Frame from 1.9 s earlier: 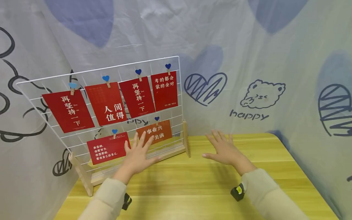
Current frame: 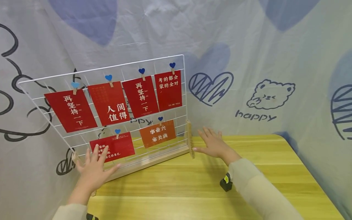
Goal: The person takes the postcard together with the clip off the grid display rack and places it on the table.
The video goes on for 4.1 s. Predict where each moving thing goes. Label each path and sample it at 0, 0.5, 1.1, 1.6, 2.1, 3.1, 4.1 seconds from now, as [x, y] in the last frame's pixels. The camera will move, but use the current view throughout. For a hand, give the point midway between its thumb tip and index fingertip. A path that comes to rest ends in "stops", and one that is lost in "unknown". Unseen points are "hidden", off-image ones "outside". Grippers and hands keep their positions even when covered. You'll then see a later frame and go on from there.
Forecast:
left hand: [116, 152] [105, 154] [98, 152] [94, 153] [91, 151] [89, 149] [87, 149]

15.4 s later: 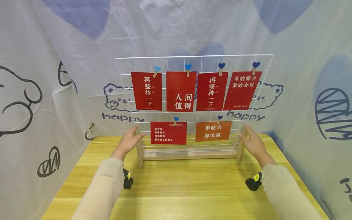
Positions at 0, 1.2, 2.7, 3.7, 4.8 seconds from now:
left hand: [141, 128] [137, 123] [134, 114] [133, 108] [135, 105]
right hand: [238, 127] [210, 124] [189, 101] [177, 81] [163, 68]

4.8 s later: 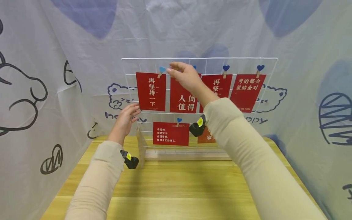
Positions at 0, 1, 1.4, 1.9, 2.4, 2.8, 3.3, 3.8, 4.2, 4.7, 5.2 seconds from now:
light blue heart clip: [161, 71] [161, 71] [161, 71] [161, 72] [161, 72] [161, 72] [163, 70] [167, 72] [168, 75] [173, 83] [181, 90]
left hand: [139, 105] [139, 105] [139, 106] [141, 108] [140, 108] [139, 108] [139, 108] [139, 110] [140, 114] [139, 119] [139, 124]
right hand: [168, 69] [161, 69] [163, 68] [162, 69] [162, 70] [162, 71] [165, 69] [168, 70] [170, 74] [173, 82] [181, 89]

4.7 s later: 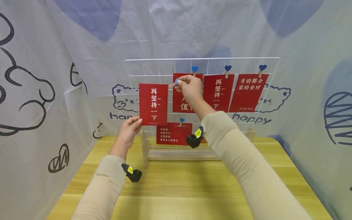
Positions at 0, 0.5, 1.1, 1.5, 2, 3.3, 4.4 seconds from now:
light blue heart clip: [175, 83] [183, 90] [192, 102] [195, 109] [204, 122] [226, 144] [239, 161]
left hand: [143, 118] [142, 124] [141, 130] [141, 136] [140, 144] [136, 160] [137, 174]
right hand: [176, 82] [184, 89] [191, 101] [196, 106] [203, 118] [224, 140] [237, 156]

